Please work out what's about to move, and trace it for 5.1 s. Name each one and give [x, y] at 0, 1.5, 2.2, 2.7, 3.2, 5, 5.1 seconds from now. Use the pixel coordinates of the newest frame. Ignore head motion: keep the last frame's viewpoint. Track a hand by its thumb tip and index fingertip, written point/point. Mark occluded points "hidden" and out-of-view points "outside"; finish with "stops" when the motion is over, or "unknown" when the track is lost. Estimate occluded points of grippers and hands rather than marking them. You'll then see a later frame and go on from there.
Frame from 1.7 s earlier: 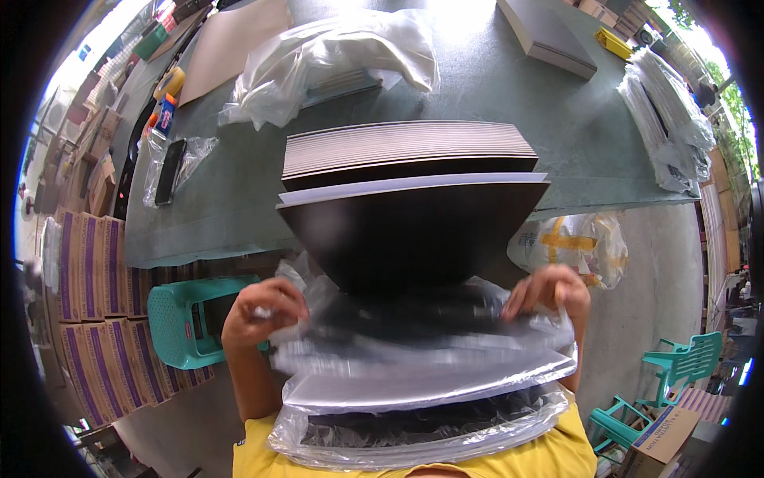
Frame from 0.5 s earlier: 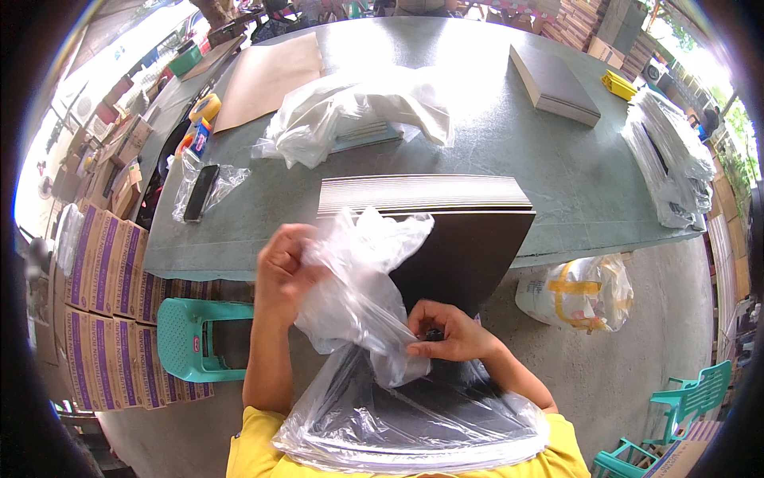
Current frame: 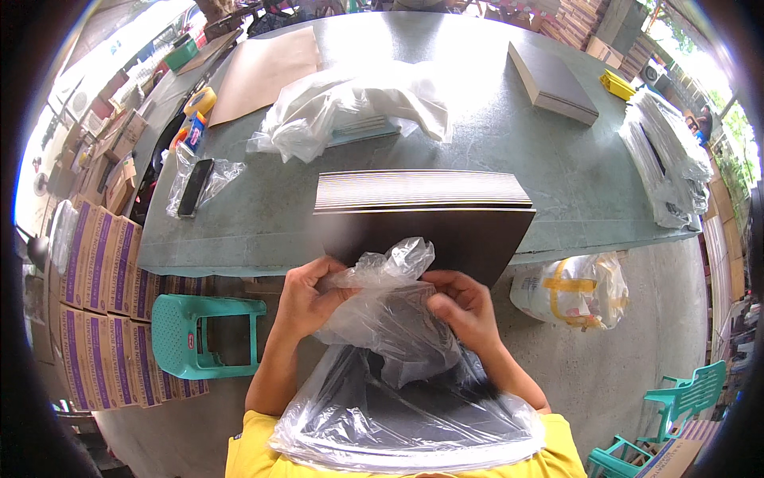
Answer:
clear plastic bag: [392, 317] [413, 306] [379, 266] [439, 287] [442, 337] [421, 272] [423, 272]
clear plastic bag: [388, 269] [290, 256] [199, 267] [344, 257] [354, 250] [233, 230] [234, 229]
black and white board: [442, 245] [442, 245] [442, 245] [442, 245] [442, 245] [419, 300] [420, 300]
left hand: [352, 295]/[343, 279] [410, 332]/[398, 321] [272, 264]/[262, 252] [407, 313]/[414, 318] [379, 342]/[393, 339] [307, 264]/[314, 240] [307, 269]/[313, 244]
right hand: [433, 293]/[428, 290] [411, 298]/[409, 304] [442, 287]/[436, 294] [475, 275]/[452, 279] [484, 341]/[471, 334] [558, 269]/[556, 254] [557, 271]/[557, 256]

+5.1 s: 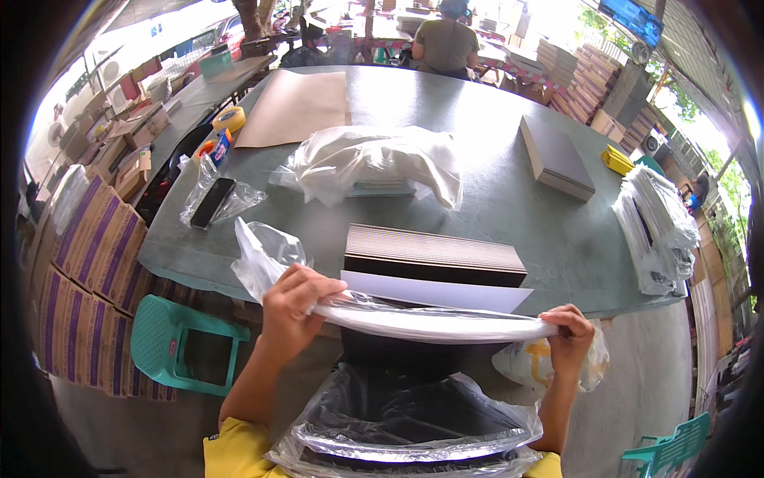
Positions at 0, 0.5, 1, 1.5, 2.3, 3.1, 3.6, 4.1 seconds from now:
clear plastic bag: [430, 321] [415, 392] [421, 393] [406, 406] stops
clear plastic bag: [267, 256] [316, 353] [304, 382] [312, 369] [347, 349] [384, 330] [388, 326] [392, 326]
black and white board: [424, 345] [421, 392] [427, 393] [412, 407] [414, 412] [403, 413] stops
left hand: [327, 305]/[339, 284] [341, 365]/[342, 366] [350, 373]/[349, 372] [340, 364]/[337, 364] [392, 384]/[392, 382] [386, 333]/[383, 292] [390, 313]/[388, 284] [390, 344]/[375, 329]
right hand: [542, 331]/[543, 318] [453, 381]/[454, 382] [492, 356]/[490, 353] [461, 399]/[447, 400] [423, 393]/[416, 386] [470, 318]/[472, 311] [432, 343]/[429, 330] [443, 348]/[440, 348]

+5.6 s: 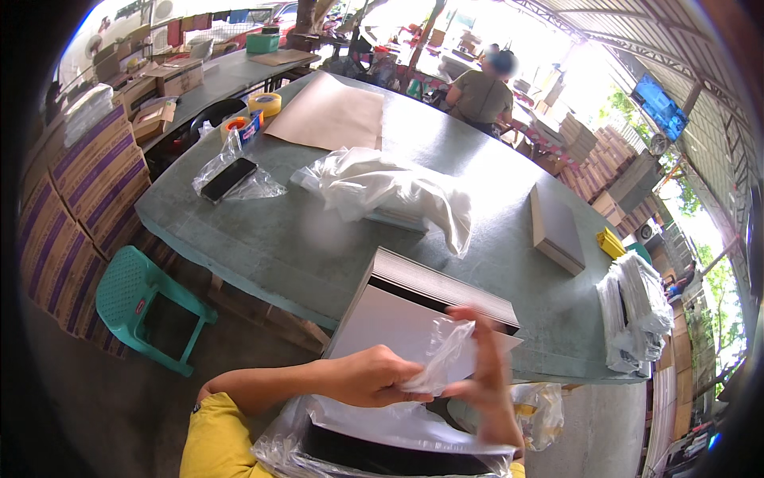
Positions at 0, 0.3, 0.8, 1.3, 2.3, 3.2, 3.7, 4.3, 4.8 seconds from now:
stack of plastic-wrapped boards: [382, 452] [382, 452] [382, 452] [382, 452] [382, 452] [382, 452] [375, 447] [351, 417] [357, 411]
clear plastic bag: [439, 358] [428, 378] [390, 389] [388, 387] [433, 343] [390, 426] [372, 434] hidden hidden
clear plastic bag: hidden hidden hidden hidden hidden hidden hidden [405, 178] [430, 171]
black and white board: [406, 332] [406, 332] [406, 332] [406, 332] [421, 365] [397, 432] [379, 441] hidden hidden
left hand: [417, 393]/[418, 380] [412, 362]/[419, 353] [368, 380]/[367, 390] [324, 393]/[327, 386] [343, 310]/[372, 287] [307, 362]/[309, 357] [327, 404]/[338, 400] [391, 171]/[388, 162] [428, 160]/[417, 158]
right hand: [455, 378]/[448, 360] [466, 365]/[445, 374] [427, 424]/[411, 417] [430, 421]/[428, 413] [520, 374]/[525, 356] [447, 400]/[445, 398] [388, 424]/[374, 419] [380, 407]/[372, 401] [379, 406]/[373, 402]

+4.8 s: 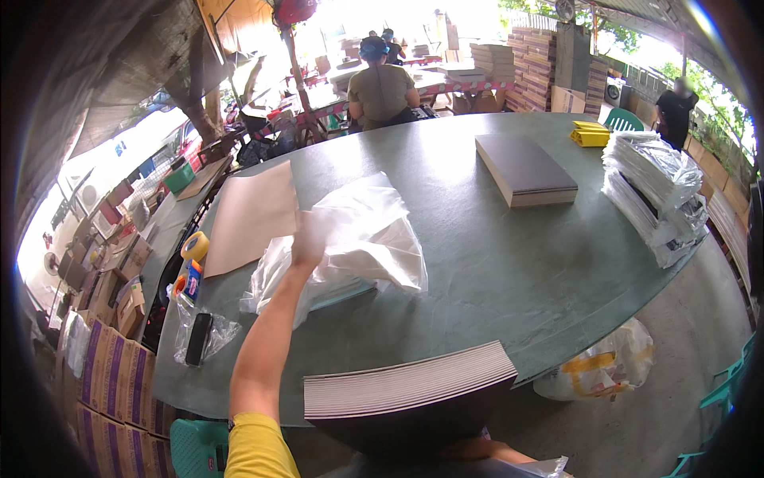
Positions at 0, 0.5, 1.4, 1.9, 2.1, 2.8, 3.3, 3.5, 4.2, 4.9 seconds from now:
stack of plastic-wrapped boards: [418, 471] outside outside stops
clear plastic bag: [334, 227] [289, 263] [357, 447] [371, 454] [368, 469] [364, 468] [378, 472] [397, 450] outside [365, 439]
clear plastic bag: hidden [283, 276] [281, 440] [292, 438] [288, 448] [302, 448] [304, 450] [313, 444] [265, 430] [260, 424]
left hand: [323, 219]/[315, 223] [261, 266]/[265, 256] [383, 431]/[378, 404] [375, 445]/[369, 407] [412, 461]/[404, 415] [388, 474]/[384, 450] [390, 469]/[390, 444] [338, 457]/[344, 446] [391, 467]/[376, 455] [306, 431]/[305, 433]
right hand: [440, 453]/[436, 450] [443, 458]/[441, 460] [472, 456]/[463, 431] [407, 423]/[416, 412] [409, 426]/[414, 434] [404, 452]/[412, 431] [406, 459]/[415, 452] [459, 421]/[455, 426] [375, 445]/[368, 446] [431, 409]/[425, 427]

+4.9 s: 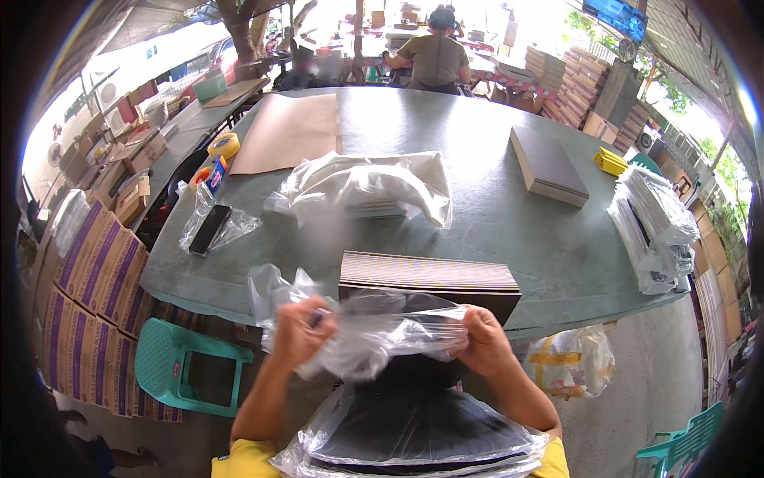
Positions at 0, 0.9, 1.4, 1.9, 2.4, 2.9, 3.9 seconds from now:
clear plastic bag: [394, 332] [400, 394] [453, 378] [437, 368] [401, 332] [420, 338] [424, 389]
clear plastic bag: [284, 305] [311, 336] [335, 354] [290, 331] [286, 363] [255, 324] [298, 353]
black and white board: [430, 311] [430, 311] [430, 311] [430, 311] [411, 361] [411, 362] [430, 390]
left hand: [330, 319]/[327, 322] [410, 350]/[417, 357] [393, 421]/[387, 405] [366, 395]/[362, 392] [306, 333]/[302, 337] [330, 322]/[349, 283] [332, 380]/[343, 378]
right hand: [465, 308]/[454, 328] [431, 421]/[419, 408] [462, 394]/[457, 369] [471, 363]/[461, 345] [521, 329]/[519, 315] [525, 342]/[522, 303] [468, 395]/[460, 388]

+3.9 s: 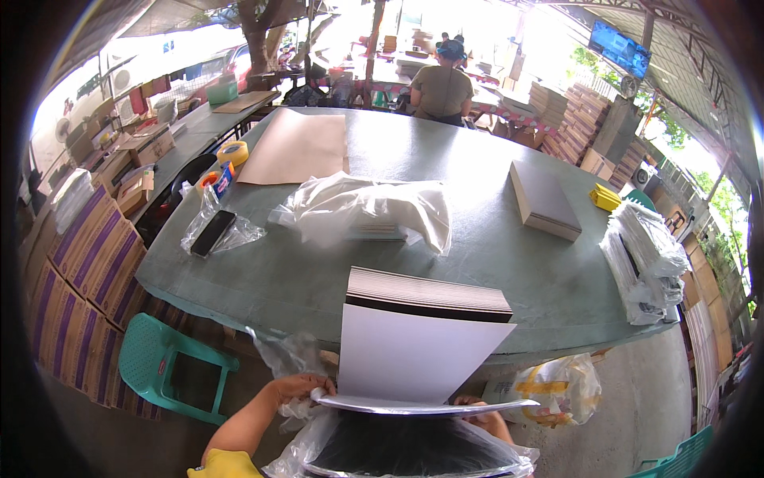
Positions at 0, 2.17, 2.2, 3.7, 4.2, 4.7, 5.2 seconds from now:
clear plastic bag: [412, 406] [406, 421] [406, 421] hidden hidden hidden hidden
clear plastic bag: [290, 364] [387, 371] [390, 364] [347, 337] [407, 377] [389, 395] [401, 404]
black and white board: [418, 407] [408, 422] [408, 422] hidden hidden hidden hidden
left hand: [322, 393]/[332, 392] [375, 356]/[360, 345] [367, 353]/[353, 342] [281, 294]/[268, 292] [404, 380]/[403, 374] [385, 359]/[391, 370] [356, 385]/[373, 382]
right hand: [455, 415]/[446, 409] [442, 353]/[435, 349] [448, 349]/[442, 346] [418, 350]/[413, 363] [449, 340]/[440, 349] [408, 411]/[404, 405] [458, 403]/[438, 392]

